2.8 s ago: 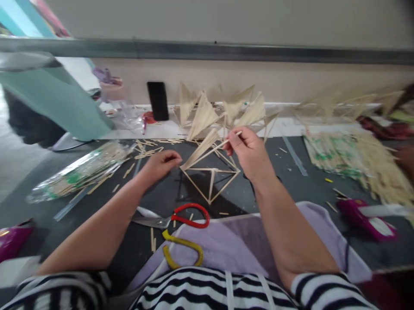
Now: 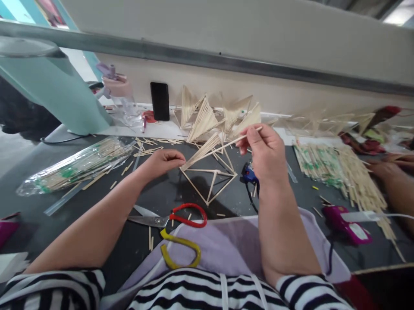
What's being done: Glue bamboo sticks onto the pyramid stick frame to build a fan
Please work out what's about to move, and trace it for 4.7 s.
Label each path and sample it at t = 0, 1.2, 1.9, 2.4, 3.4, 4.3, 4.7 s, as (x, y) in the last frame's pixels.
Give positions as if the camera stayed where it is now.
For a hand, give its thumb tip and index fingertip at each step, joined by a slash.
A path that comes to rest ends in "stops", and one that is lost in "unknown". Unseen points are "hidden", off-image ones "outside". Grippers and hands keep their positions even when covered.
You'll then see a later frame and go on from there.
long bamboo stick: (223, 146) (211, 152) stops
right hand: (247, 128)/(239, 136) (225, 138)/(222, 144) (224, 136)/(221, 143) (223, 137)/(221, 144) (225, 136)/(225, 138) (224, 138)/(223, 141) (223, 138)/(224, 145)

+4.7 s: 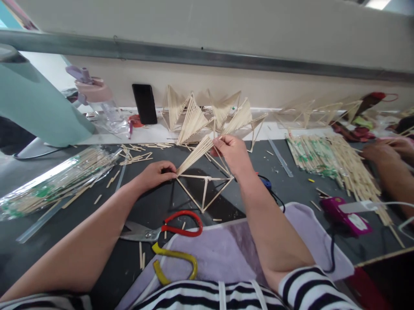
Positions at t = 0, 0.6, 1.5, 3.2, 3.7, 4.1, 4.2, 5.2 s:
long bamboo stick: (200, 157) (200, 157) (201, 157) hidden hidden (170, 117) (180, 119) (217, 146)
scissors with red and yellow handles: (160, 239) (160, 239) (160, 239) (160, 239) (162, 238) (217, 246) (226, 249) (249, 185)
right hand: (211, 139)/(214, 146) (213, 139)/(215, 147) (214, 140)/(215, 146) (303, 155)/(296, 144) (173, 243)/(170, 231) (231, 240)/(213, 225) (241, 240)/(220, 225) (251, 199)/(242, 174)

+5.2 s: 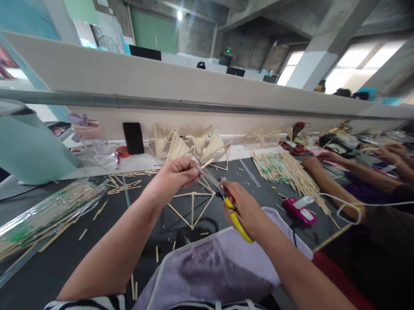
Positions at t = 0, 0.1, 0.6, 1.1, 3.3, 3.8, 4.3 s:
long bamboo stick: (197, 170) (199, 171) (201, 175) (202, 177) (201, 180) hidden hidden
scissors with red and yellow handles: (224, 195) (224, 195) (225, 191) (224, 197) (226, 203) stops
left hand: (203, 170)/(201, 175) (204, 173)/(202, 177) (208, 177)/(201, 181) (209, 179)/(208, 188) (206, 179)/(207, 187) (204, 182)/(204, 186) (204, 183)/(205, 186)
right hand: (228, 206)/(218, 188) (227, 205)/(217, 186) (229, 202)/(217, 181) (228, 207)/(218, 194) (222, 192)/(218, 202) (221, 219)/(214, 203) (216, 216)/(213, 200)

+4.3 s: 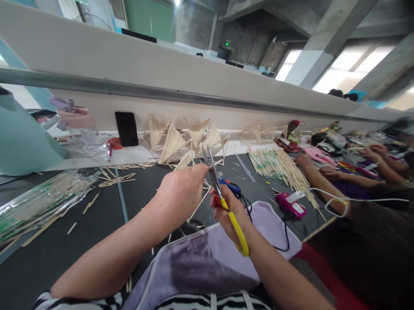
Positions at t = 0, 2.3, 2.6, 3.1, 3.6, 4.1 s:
long bamboo stick: hidden (144, 215) (162, 216) (168, 217) (179, 195) (196, 164)
scissors with red and yellow handles: (221, 197) (105, 219) stops
left hand: (202, 175)/(202, 179) (184, 234)/(192, 242) (187, 228)/(191, 237) (194, 233)/(197, 244) unknown
right hand: (212, 209)/(210, 193) (201, 216)/(191, 219) (208, 229)/(207, 240) (213, 235)/(215, 242) (212, 212)/(209, 210) (188, 199)/(179, 200)

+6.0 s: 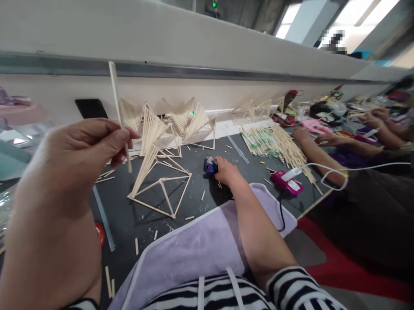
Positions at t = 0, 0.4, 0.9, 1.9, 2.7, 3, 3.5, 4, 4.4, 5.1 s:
long bamboo stick: (120, 117) (144, 137) (142, 134) (144, 134) (143, 135) (144, 151) (158, 174) (159, 176) (159, 174) (141, 163)
blue hot glue gun: (212, 168) (221, 152) (206, 171) (205, 173) (204, 172) (216, 161) (219, 163) (218, 163) (218, 162) (207, 160)
left hand: (127, 134)/(133, 136) (150, 139)/(153, 138) (150, 135)/(150, 139) (150, 135)/(154, 138) (148, 134)/(152, 138) (151, 149)/(156, 155) (166, 171)/(170, 178) (167, 173)/(171, 179) (167, 173)/(172, 178) (145, 161)/(154, 167)
right hand: (216, 174)/(213, 162) (211, 158)/(210, 156) (193, 183)/(194, 183) (190, 190)/(195, 178) (190, 190)/(196, 176) (199, 174)/(206, 169) (202, 171)/(206, 170) (198, 173)/(208, 168) (198, 173)/(208, 164) (200, 167)/(206, 165)

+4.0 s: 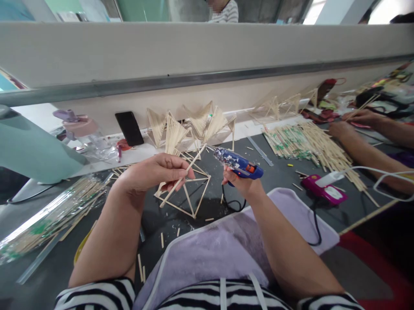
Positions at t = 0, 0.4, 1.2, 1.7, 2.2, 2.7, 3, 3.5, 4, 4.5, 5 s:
long bamboo stick: (183, 176) (183, 175) (169, 164) (149, 159) (154, 168) (160, 167) (166, 170) (174, 170) stops
blue hot glue gun: (239, 164) (239, 164) (227, 162) (229, 171) (233, 173) (239, 178) stops
left hand: (190, 173)/(194, 179) (191, 173)/(195, 179) (172, 162)/(179, 168) (153, 162)/(159, 161) (156, 175)/(163, 174) (161, 177)/(165, 179) (163, 177)/(167, 177) (170, 178)/(170, 180) stops
right hand: (219, 174)/(228, 170) (218, 175)/(228, 166) (220, 168)/(226, 166) (230, 177)/(236, 168) unknown

